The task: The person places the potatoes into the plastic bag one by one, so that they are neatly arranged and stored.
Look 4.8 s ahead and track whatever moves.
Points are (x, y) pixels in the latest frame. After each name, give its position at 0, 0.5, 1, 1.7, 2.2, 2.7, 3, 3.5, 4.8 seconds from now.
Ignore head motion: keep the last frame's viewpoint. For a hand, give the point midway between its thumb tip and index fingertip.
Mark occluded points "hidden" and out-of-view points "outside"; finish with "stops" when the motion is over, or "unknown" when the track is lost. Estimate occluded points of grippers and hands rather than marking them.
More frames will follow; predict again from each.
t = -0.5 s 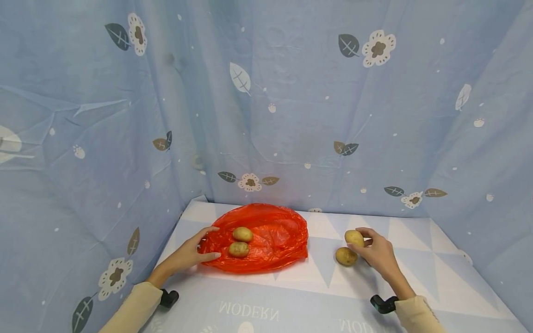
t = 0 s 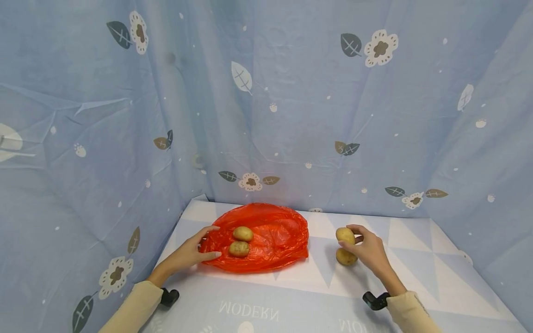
round yellow potato: (345, 236) (334, 234) (321, 231) (305, 230) (296, 229) (287, 229) (280, 230) (270, 233) (261, 238)
right hand: (342, 235) (330, 233) (317, 231) (301, 230) (290, 229) (281, 230) (274, 232) (264, 233) (256, 239)

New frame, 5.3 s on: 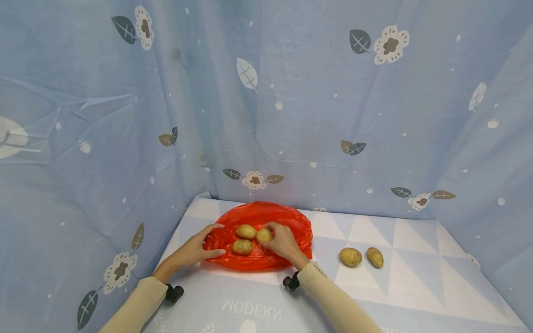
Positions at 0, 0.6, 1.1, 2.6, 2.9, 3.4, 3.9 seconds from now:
right hand: (259, 237) (266, 228) (284, 223) (341, 234) (348, 237) (354, 245) (353, 250)

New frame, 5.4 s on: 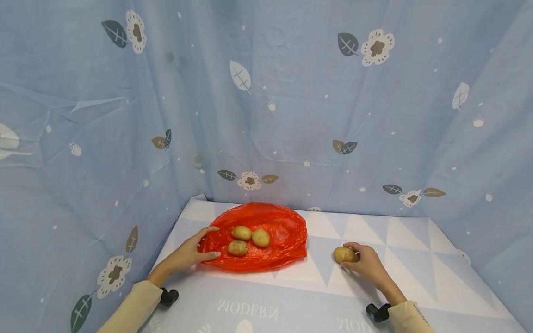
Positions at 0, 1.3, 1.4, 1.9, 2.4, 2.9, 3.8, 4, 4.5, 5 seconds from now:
plump oval potato: (344, 254) (343, 251) (343, 250) (339, 246) (333, 240) (327, 237) (309, 228) (305, 227) (296, 226) (286, 225)
right hand: (340, 256) (339, 254) (339, 252) (335, 247) (329, 242) (323, 238) (304, 230) (300, 229) (290, 227) (280, 228)

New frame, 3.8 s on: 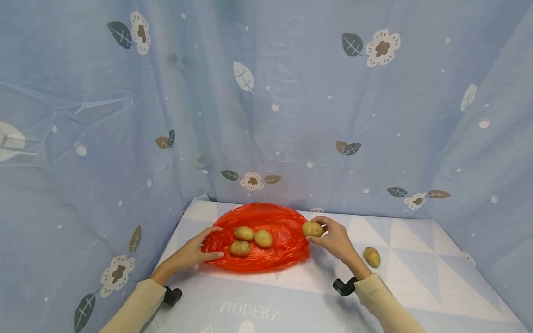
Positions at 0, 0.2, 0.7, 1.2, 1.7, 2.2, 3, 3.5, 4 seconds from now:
plump oval potato: (312, 229) (308, 229) (298, 227) (288, 226) (278, 224) (268, 219) (267, 222) stops
right hand: (307, 231) (303, 230) (293, 228) (282, 229) (271, 226) (262, 222) (262, 224) stops

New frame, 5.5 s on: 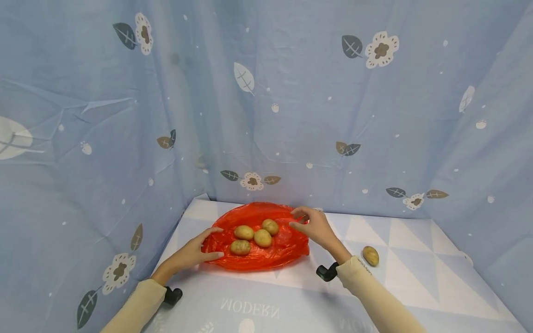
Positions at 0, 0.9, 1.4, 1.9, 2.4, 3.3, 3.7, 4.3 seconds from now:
right hand: (288, 221) (316, 234) (334, 239) (354, 246) (363, 250) (369, 255) stops

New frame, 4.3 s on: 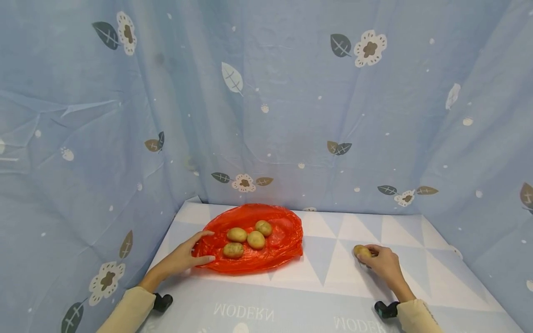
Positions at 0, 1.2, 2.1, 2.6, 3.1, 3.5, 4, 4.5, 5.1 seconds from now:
small oblong potato: (362, 253) (353, 244) (343, 239) (336, 237) (328, 235) (322, 235) (313, 234) (302, 234) (291, 237)
right hand: (361, 253) (350, 244) (340, 239) (333, 237) (326, 235) (320, 234) (310, 234) (298, 236) (286, 237)

